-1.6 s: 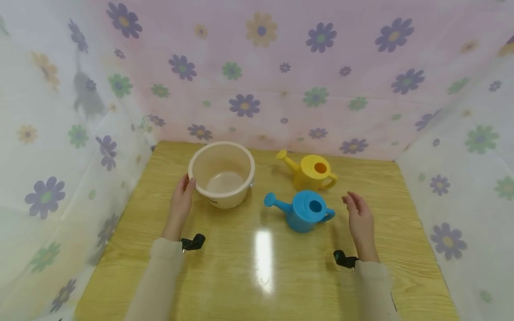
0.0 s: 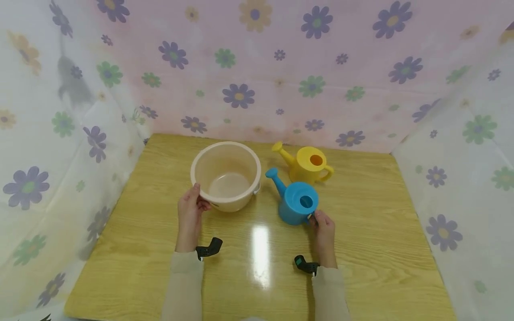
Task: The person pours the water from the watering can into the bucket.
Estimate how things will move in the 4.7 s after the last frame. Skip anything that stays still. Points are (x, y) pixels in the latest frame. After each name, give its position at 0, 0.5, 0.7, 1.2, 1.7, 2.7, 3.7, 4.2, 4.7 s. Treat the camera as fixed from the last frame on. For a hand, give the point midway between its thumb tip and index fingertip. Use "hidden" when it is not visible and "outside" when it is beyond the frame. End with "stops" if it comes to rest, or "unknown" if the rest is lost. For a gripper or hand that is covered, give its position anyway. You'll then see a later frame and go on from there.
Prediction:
blue watering can: (298, 203) (307, 207) (308, 204) (297, 201) (290, 201) (289, 201) (287, 199) stops
right hand: (321, 218) (334, 220) (337, 217) (328, 213) (322, 211) (320, 210) (314, 206) (312, 201) (309, 206)

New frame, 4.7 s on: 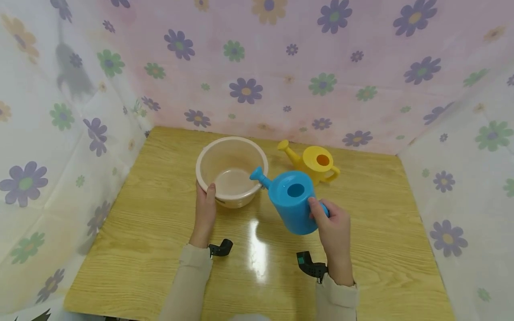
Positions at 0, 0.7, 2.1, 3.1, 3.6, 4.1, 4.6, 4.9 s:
right hand: (318, 210) (312, 208) (310, 208) (304, 205) (301, 205) stops

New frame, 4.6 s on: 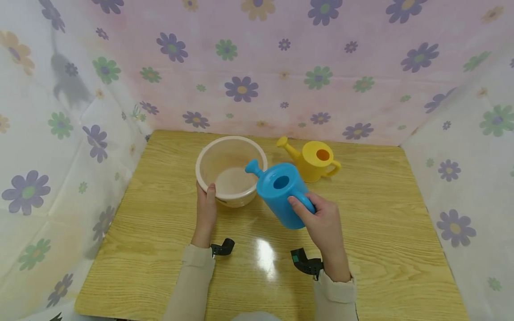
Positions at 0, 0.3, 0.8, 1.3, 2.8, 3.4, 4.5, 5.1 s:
right hand: (298, 205) (299, 205) (300, 205) (300, 204) (299, 202) (300, 199) (304, 192) (305, 196)

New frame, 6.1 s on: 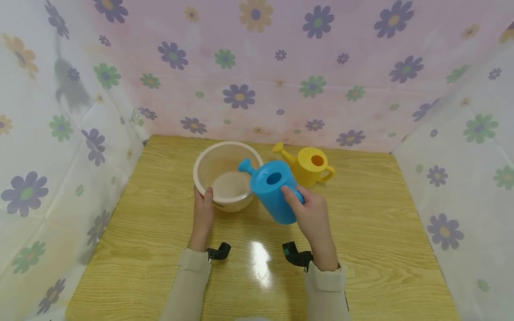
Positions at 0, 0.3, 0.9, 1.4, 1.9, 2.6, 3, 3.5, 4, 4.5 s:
right hand: (295, 199) (296, 197) (297, 191) (298, 188) (304, 185) stops

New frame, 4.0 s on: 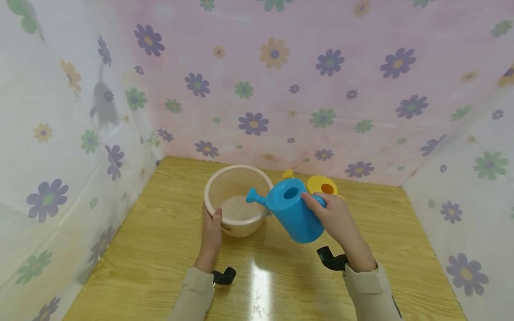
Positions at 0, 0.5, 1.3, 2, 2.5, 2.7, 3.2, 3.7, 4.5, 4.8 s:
right hand: (318, 206) (316, 205) (313, 204) (312, 203) (312, 203) (312, 203) (311, 203) (309, 203) (305, 202) (304, 201)

